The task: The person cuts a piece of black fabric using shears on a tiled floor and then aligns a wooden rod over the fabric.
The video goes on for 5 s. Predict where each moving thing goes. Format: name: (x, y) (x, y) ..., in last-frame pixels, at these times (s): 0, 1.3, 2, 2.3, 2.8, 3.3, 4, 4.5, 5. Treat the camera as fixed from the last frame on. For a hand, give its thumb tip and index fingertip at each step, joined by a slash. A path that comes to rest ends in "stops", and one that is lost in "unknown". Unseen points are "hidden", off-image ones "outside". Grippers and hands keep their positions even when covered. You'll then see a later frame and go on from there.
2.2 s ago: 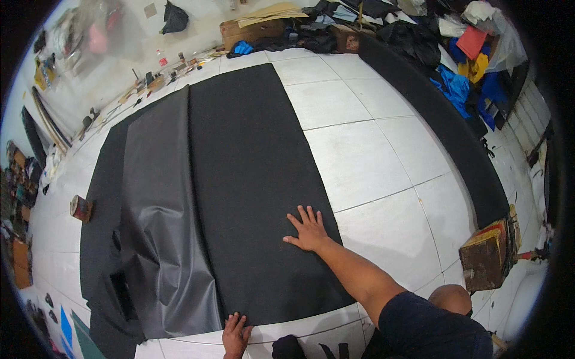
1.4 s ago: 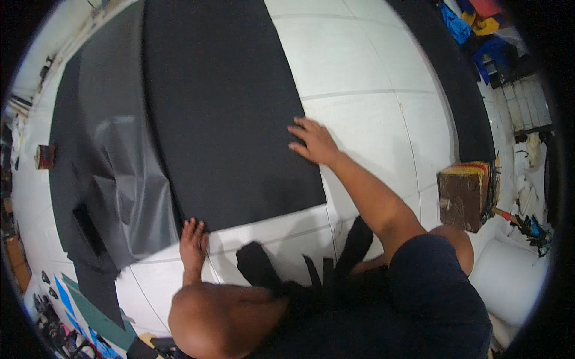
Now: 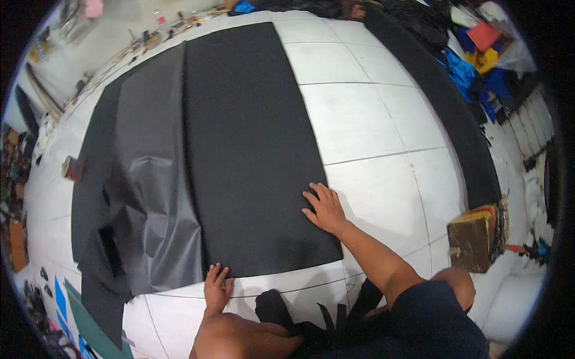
large black fabric sheet with chalk lines: (146, 162) (146, 162) (188, 149) (194, 152) (221, 169) (215, 166) (210, 145) (205, 163) (209, 174)
left hand: (232, 280)/(227, 269) (151, 211)/(144, 183) (324, 242)/(323, 235) (261, 233)/(257, 221) (230, 276)/(222, 257) (229, 278)/(223, 259) (247, 264)/(225, 245) (241, 262)/(224, 244) (208, 278)/(203, 265)
right hand: (306, 210)/(307, 192) (298, 220)/(298, 203) (316, 200)/(313, 200) (321, 190)/(319, 189) (323, 197)/(330, 202) (325, 207)/(334, 205) (321, 190)/(328, 193) (321, 201)/(333, 201) (320, 157)/(313, 160)

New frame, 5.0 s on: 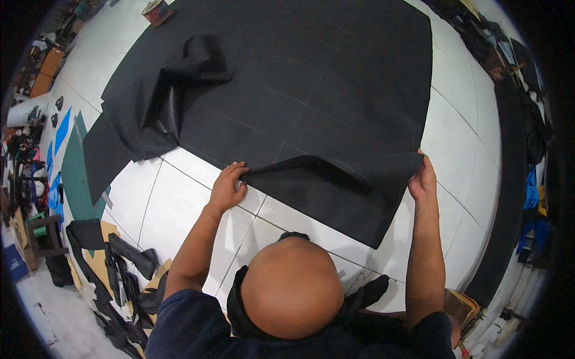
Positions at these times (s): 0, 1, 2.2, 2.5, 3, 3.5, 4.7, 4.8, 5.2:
large black fabric sheet with chalk lines: (301, 90) (323, 107) (274, 51) stops
long black fabric piece: (153, 112) (153, 112) (153, 112) (153, 112) (153, 112) (153, 112) (59, 115) (28, 107) hidden
left hand: (243, 184)/(246, 169) (238, 182)/(238, 171) (302, 186)/(295, 158) (303, 191)/(295, 162) (312, 189)/(302, 162) (262, 330)/(258, 323) (69, 317)/(83, 325) (33, 264)/(42, 268) unknown
right hand: (420, 151)/(410, 148) (380, 221)/(385, 225) (345, 158)/(356, 134) (359, 141)/(372, 122) (399, 153)/(408, 142) (371, 283)/(379, 265) (48, 105)/(65, 100) unknown

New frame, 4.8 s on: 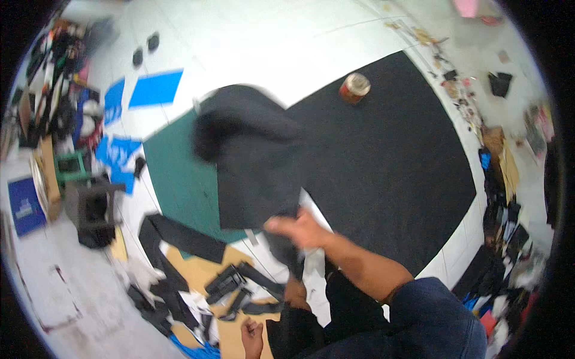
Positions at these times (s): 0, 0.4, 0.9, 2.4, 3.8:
long black fabric piece: (256, 162) (86, 154) (150, 59) (343, 7) (373, 41)
red tin can: (355, 88) (355, 88) (355, 88) (355, 88) (403, 145)
left hand: (262, 327)/(249, 321) (165, 175)/(103, 114) unknown
right hand: (269, 223)/(272, 213) (22, 238)/(36, 186) (278, 67)/(286, 69) (336, 15)/(328, 20) (410, 145)/(409, 156)

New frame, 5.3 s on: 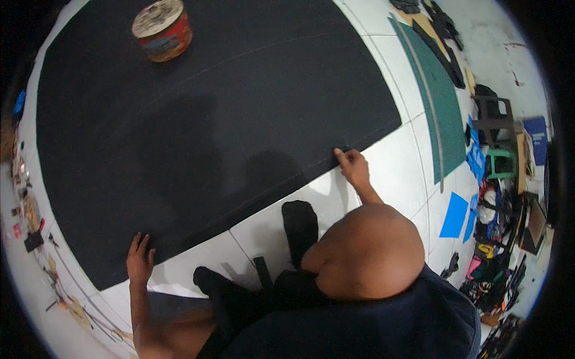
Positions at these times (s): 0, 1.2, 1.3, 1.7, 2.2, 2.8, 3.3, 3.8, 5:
large black fabric sheet with chalk lines: (198, 117) (178, 80) (157, 34) (142, 47) stops
long black fabric piece: (175, 307) (175, 307) (175, 307) (175, 307) (164, 337) (176, 338) hidden hidden (214, 194)
left hand: (151, 252)/(144, 238) (31, 185)/(24, 185) unknown
right hand: (335, 151)/(342, 159) outside outside (253, 118)/(246, 101) (255, 107)/(247, 85) (268, 106)/(260, 91) (114, 267)/(64, 209) unknown

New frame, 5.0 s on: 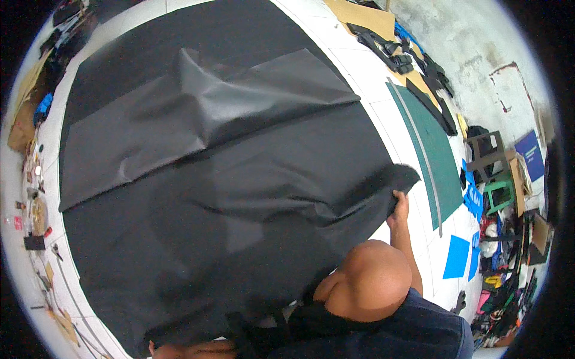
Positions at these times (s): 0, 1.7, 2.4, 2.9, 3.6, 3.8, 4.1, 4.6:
long black fabric piece: (238, 242) (231, 207) (269, 189) (272, 188) (282, 191) (277, 189) (277, 189) (222, 220)
left hand: (152, 331)/(158, 327) (133, 301)/(126, 292) (133, 290)/(135, 289) (129, 293)/(134, 297) (127, 298)/(131, 304) (128, 299)/(131, 304) (130, 301)/(134, 304) (144, 309)/(137, 306)
right hand: (396, 193)/(396, 189) (366, 180)/(369, 183) (383, 184)/(382, 191) (394, 179)/(400, 183) (396, 182)/(399, 179) (390, 173)/(394, 176) (391, 174)/(397, 177) (363, 175)/(371, 164)

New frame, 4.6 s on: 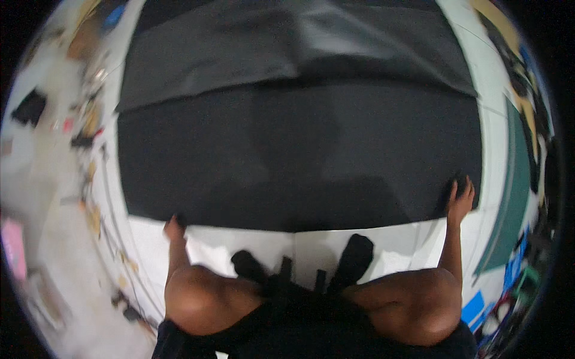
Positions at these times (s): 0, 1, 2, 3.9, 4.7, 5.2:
long black fabric piece: (296, 162) (260, 147) (261, 140) (329, 139) stops
left hand: (183, 220)/(177, 215) (165, 213)/(166, 217) (164, 206)/(166, 209) (233, 226)/(221, 206) (228, 223)/(214, 201) (232, 231)/(217, 202)
right hand: (455, 182)/(468, 176) (406, 196)/(417, 179) (406, 179)/(422, 163) (453, 189)/(463, 189) (475, 184)/(485, 190) outside

